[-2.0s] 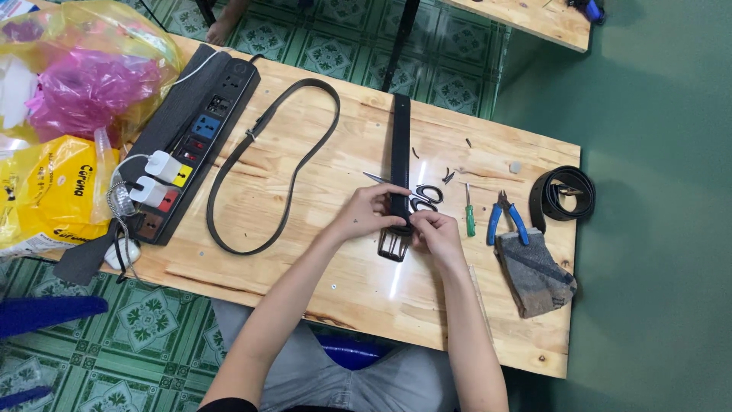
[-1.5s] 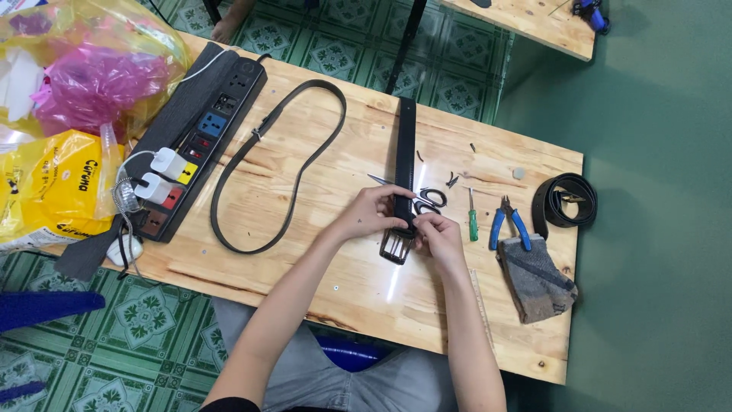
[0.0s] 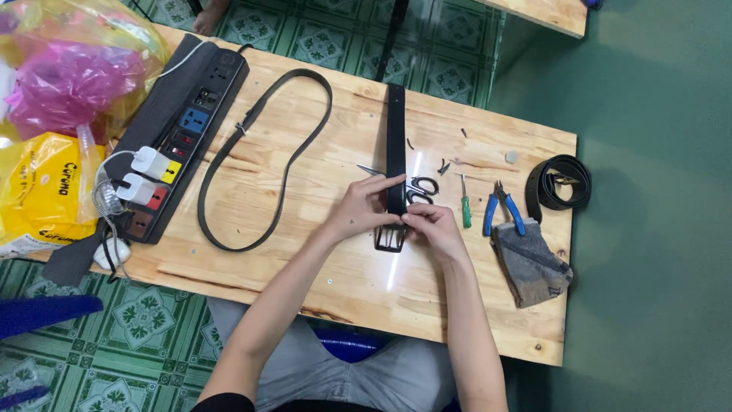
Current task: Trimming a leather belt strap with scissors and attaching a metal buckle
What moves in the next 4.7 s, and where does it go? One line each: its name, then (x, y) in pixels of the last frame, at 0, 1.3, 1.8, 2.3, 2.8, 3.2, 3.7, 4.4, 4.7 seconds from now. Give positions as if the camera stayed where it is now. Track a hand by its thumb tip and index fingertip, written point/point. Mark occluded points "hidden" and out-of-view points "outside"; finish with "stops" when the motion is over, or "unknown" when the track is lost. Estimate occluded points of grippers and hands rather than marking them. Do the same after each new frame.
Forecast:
black leather belt with dark metal buckle: (396, 166) (388, 151) stops
left hand: (403, 222)/(405, 175) (396, 194)/(394, 161) (392, 209)/(393, 164) (395, 211)/(396, 166) (394, 211)/(393, 166) (394, 212)/(393, 165) (388, 211)/(397, 172) stops

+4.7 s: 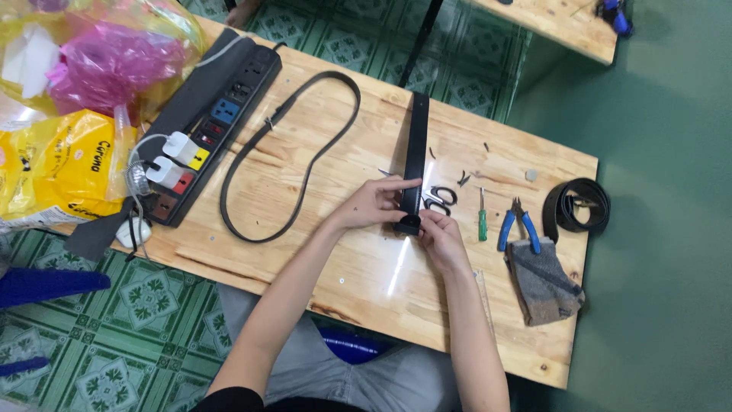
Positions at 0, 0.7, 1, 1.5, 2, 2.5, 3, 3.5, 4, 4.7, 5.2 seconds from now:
black leather belt with dark metal buckle: (415, 164) (419, 161) (424, 161) (425, 159) (427, 158) (429, 157) (424, 159) (422, 164) (418, 167) (416, 164) (414, 162)
left hand: (408, 219)/(420, 179) (412, 211)/(424, 179) (419, 212)/(432, 189) (421, 215)/(428, 186) (420, 205)/(426, 180) (421, 205)/(420, 196) (418, 214)/(413, 198) (412, 222)/(417, 184) (407, 225)/(419, 188) (409, 214)/(414, 189) (409, 207)/(414, 180)

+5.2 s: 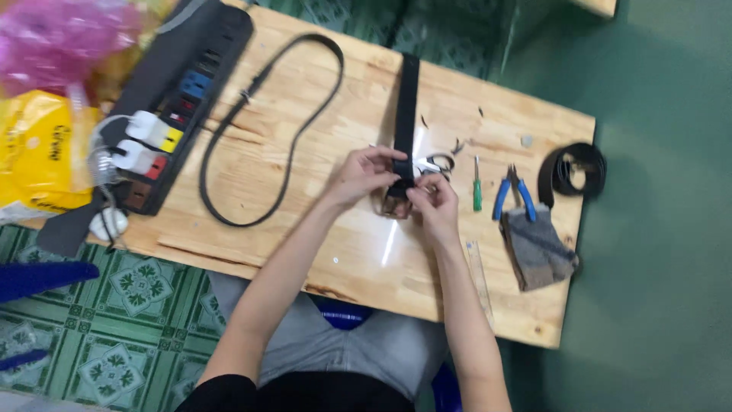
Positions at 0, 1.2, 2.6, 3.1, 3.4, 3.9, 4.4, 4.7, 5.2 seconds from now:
left hand: (401, 184)/(404, 155) (395, 184)/(408, 164) (395, 181)/(408, 163) (400, 183)/(396, 139) (409, 182)/(412, 168) (408, 178)/(414, 167) (402, 174)/(407, 171) (403, 176)/(408, 171) (401, 176)/(404, 163)
right hand: (408, 193)/(417, 187) (406, 189)/(409, 178) (407, 185)/(410, 176) (412, 184)/(425, 182) (414, 182)/(433, 177) (414, 180)/(430, 178) (482, 179)/(484, 176) (495, 194)/(500, 188) (486, 182)/(488, 181)

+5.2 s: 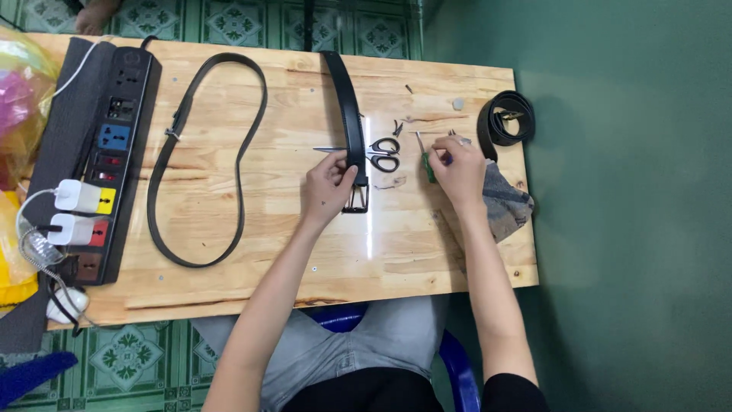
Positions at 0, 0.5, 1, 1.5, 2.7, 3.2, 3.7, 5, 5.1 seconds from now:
small green-handled screwdriver: (426, 160) (426, 160) (426, 160) (426, 160) (426, 160) (426, 160) (426, 160) (399, 161) (396, 168)
left hand: (350, 169)/(349, 155) (355, 168)/(365, 163) (354, 165)/(370, 159) (356, 166)/(371, 160) (356, 170)/(368, 165) (357, 172)/(369, 164) (362, 171)/(364, 159) stops
right hand: (431, 151)/(432, 150) (371, 168)/(376, 163) (365, 176)/(370, 170) (366, 172)/(365, 169) (368, 170)/(365, 171) (367, 170)/(367, 170) (396, 154)/(393, 150) (394, 162)/(408, 151) (394, 167)/(409, 152)

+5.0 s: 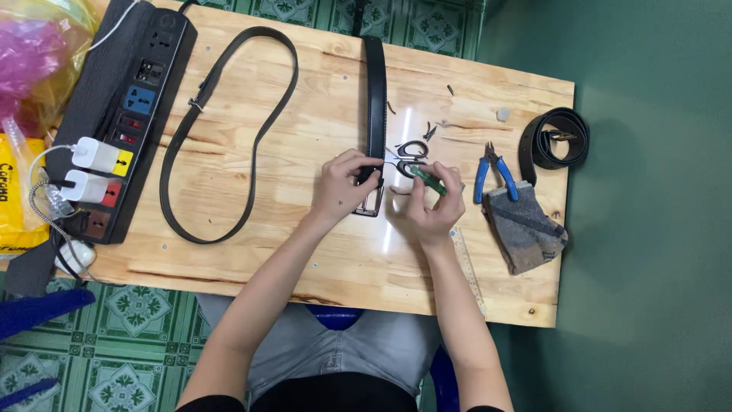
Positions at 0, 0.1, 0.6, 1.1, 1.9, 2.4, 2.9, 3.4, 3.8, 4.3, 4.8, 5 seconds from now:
small green-handled screwdriver: (421, 174) (416, 180) (408, 184) (413, 188) (402, 185) (386, 184) (382, 187) (379, 188) (382, 191) stops
left hand: (378, 174)/(382, 161) (378, 174)/(382, 162) (376, 175)/(382, 162) (376, 174)/(382, 163) (372, 176)/(380, 163) (369, 175)/(377, 168) (370, 180)/(376, 170) stops
right hand: (414, 175)/(432, 166) (414, 180)/(432, 167) (406, 188)/(418, 169) (410, 190)/(430, 171) (400, 186)/(407, 170) (389, 188)/(382, 179) (386, 192)/(377, 181) (381, 196)/(378, 179) (386, 197)/(382, 188) (374, 197)/(376, 189) (382, 198)/(380, 187) (378, 196)/(378, 193)

